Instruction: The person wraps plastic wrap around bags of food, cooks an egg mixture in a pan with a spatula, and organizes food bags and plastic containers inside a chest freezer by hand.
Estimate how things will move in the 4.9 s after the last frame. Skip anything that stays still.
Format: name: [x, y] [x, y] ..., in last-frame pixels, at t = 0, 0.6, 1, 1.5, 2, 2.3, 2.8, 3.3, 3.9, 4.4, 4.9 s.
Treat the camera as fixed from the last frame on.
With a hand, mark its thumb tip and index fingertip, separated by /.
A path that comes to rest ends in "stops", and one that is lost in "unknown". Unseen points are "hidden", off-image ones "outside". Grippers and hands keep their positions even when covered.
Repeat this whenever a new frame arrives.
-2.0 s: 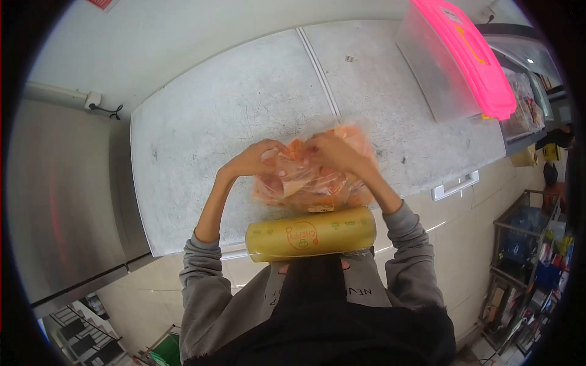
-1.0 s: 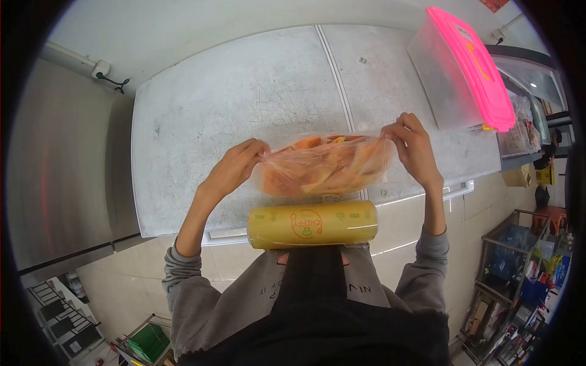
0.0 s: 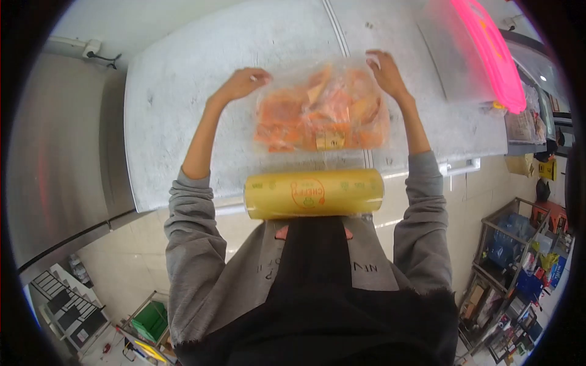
clear plastic bag of orange food pieces: [320, 110] [328, 119] stops
yellow roll of plastic wrap: [313, 193] [313, 193] [313, 193] [316, 180] [323, 185] [324, 198] [325, 201] [325, 201] [328, 200] [327, 205] [330, 236]
left hand: [266, 83]/[268, 79] [284, 222]/[293, 212] [286, 225]/[295, 215] [312, 190]/[317, 181] [301, 196]/[301, 178] [290, 223]/[288, 209] [282, 232]/[284, 220] [270, 218]/[273, 214] [274, 233]/[271, 223] [245, 282]/[230, 278] [95, 313]/[89, 291]
right hand: [370, 61]/[370, 53] [361, 221]/[358, 212] [362, 223]/[358, 215] [372, 221]/[373, 217] [393, 238]/[395, 236] [406, 249]/[406, 245] [406, 257]/[407, 253] [404, 259]/[406, 256] [413, 254]/[416, 251] [493, 264]/[497, 262] unknown

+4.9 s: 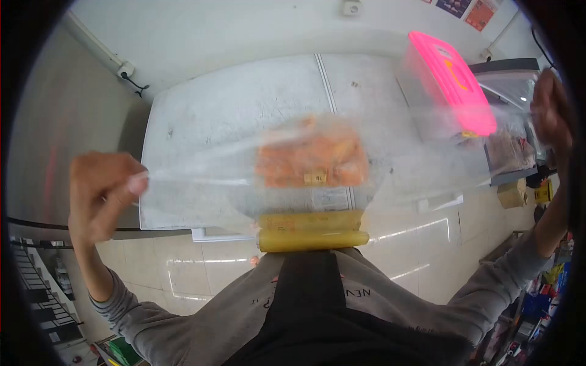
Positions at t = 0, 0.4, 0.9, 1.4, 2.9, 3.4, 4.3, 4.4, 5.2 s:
clear plastic bag of orange food pieces: [311, 156] [311, 156] [311, 156] [311, 156] [310, 190] [308, 229] [305, 259] [304, 263] [304, 257]
yellow roll of plastic wrap: [311, 231] [307, 243] stops
left hand: [146, 184]/[135, 188] [96, 46]/[86, 63] [252, 68]/[245, 53] [284, 139]/[270, 121] [278, 172]/[270, 181] [268, 228]/[274, 225] [287, 248]/[292, 248] [287, 250]/[290, 248] [308, 218]/[305, 217]

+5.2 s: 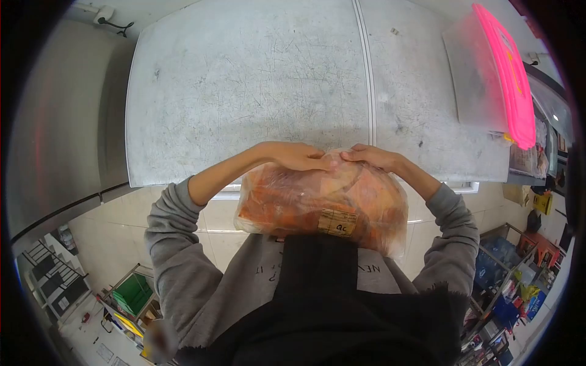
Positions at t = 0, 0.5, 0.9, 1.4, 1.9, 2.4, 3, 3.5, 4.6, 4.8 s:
clear plastic bag of orange food pieces: [322, 203] [327, 206] [329, 211] [343, 168] [331, 155] [336, 149] [349, 132] [380, 121] [362, 73] [363, 82]
left hand: [331, 163]/[324, 159] [335, 160]/[316, 178] [315, 173]/[310, 181] [309, 169]/[308, 179] [311, 159]/[311, 172] [246, 136]/[255, 159] [315, 118]/[343, 90] [328, 84]/[349, 72] [318, 37]/[315, 42] [301, 46]/[303, 45]
right hand: [341, 153]/[342, 164] [335, 154]/[338, 170] [356, 156]/[347, 170] [383, 137]/[366, 135] [381, 141]/[345, 112] [361, 119]/[343, 128] [355, 104]/[349, 125] [367, 78]/[365, 82] [411, 107]/[411, 86] [412, 109]/[417, 76]

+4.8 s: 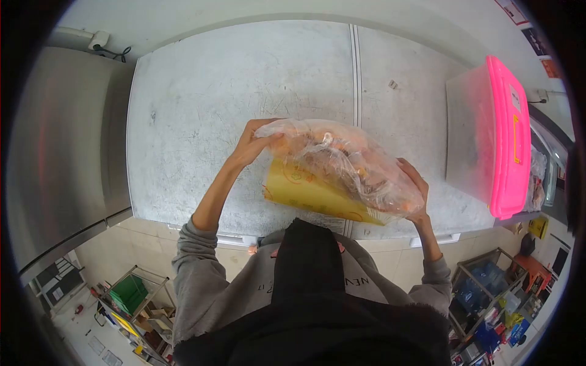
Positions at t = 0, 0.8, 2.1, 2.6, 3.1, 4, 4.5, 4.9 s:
clear plastic bag of orange food pieces: [342, 167] [332, 211] [325, 244] [319, 222] [327, 224] [332, 199] stops
yellow roll of plastic wrap: [322, 193] [322, 193] [350, 213] [348, 208] [356, 177] [351, 169] [328, 233] [319, 249]
left hand: [282, 132]/[286, 126] [252, 170]/[272, 181] [368, 240]/[393, 225] [347, 202]/[373, 172] [354, 166]/[366, 132] [296, 143]/[297, 143] [258, 208]/[265, 203] [258, 257]/[262, 241]
right hand: [385, 202]/[399, 165] [407, 233]/[399, 214] [364, 281]/[365, 261] [362, 254]/[360, 241] [367, 259]/[367, 245] [416, 183]/[407, 176] [407, 242]/[397, 233] [377, 280]/[381, 259]

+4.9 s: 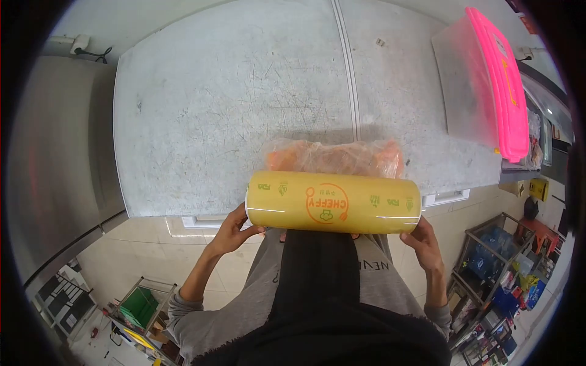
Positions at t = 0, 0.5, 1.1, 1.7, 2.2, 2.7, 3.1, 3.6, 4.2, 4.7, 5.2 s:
clear plastic bag of orange food pieces: [334, 162] [334, 162] [334, 162] [334, 162] [334, 162] [385, 155] [339, 149] [335, 117] [338, 127] stops
yellow roll of plastic wrap: [333, 202] [336, 210] [338, 225] [335, 233] [339, 220] [342, 187] [341, 205] [353, 172] [351, 185] [346, 194] [343, 203]
left hand: [263, 228]/[266, 209] [259, 238]/[262, 221] [247, 216]/[265, 222] [260, 217]/[273, 223] [272, 232]/[274, 221] [335, 216]/[341, 201] [330, 198]/[335, 180] [344, 151]/[349, 134] [286, 208]/[297, 202] [388, 179]/[397, 133] [367, 159]/[397, 133]
right hand: [402, 234]/[401, 210] [416, 237]/[418, 212] [425, 230]/[417, 209] [410, 251]/[407, 230] [422, 243]/[410, 231] [440, 237]/[425, 222] [423, 240]/[413, 221] [426, 190]/[411, 180] [426, 197]/[412, 185] [410, 221]/[405, 205] [384, 241]/[390, 225]

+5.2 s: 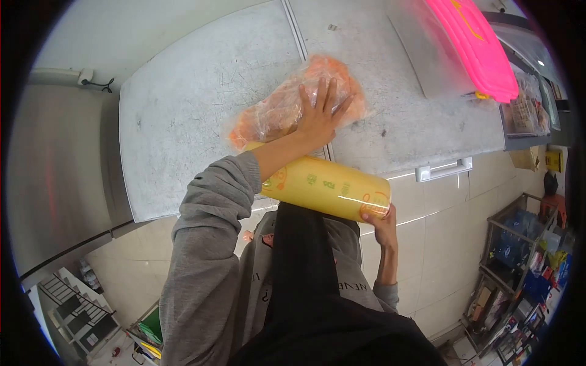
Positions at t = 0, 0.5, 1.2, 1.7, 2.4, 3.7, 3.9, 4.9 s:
clear plastic bag of orange food pieces: [298, 105] [301, 108] [285, 129] [279, 127] [284, 115] [281, 118] [286, 119] [238, 148]
yellow roll of plastic wrap: [322, 186] [310, 211] [327, 298] [377, 305] [414, 98] stops
left hand: [333, 134]/[350, 97] [333, 124]/[354, 103] [328, 114]/[331, 90] [310, 214]/[317, 200] [294, 175]/[256, 142] [287, 157]/[248, 135] [284, 163]/[261, 144] [242, 149]/[230, 132]
right hand: [361, 215]/[367, 197] [336, 267]/[342, 252] [324, 348]/[336, 343] [376, 337]/[392, 334] [421, 85]/[444, 80] [285, 96]/[304, 74] [299, 127]/[328, 119] [240, 135]/[233, 118]

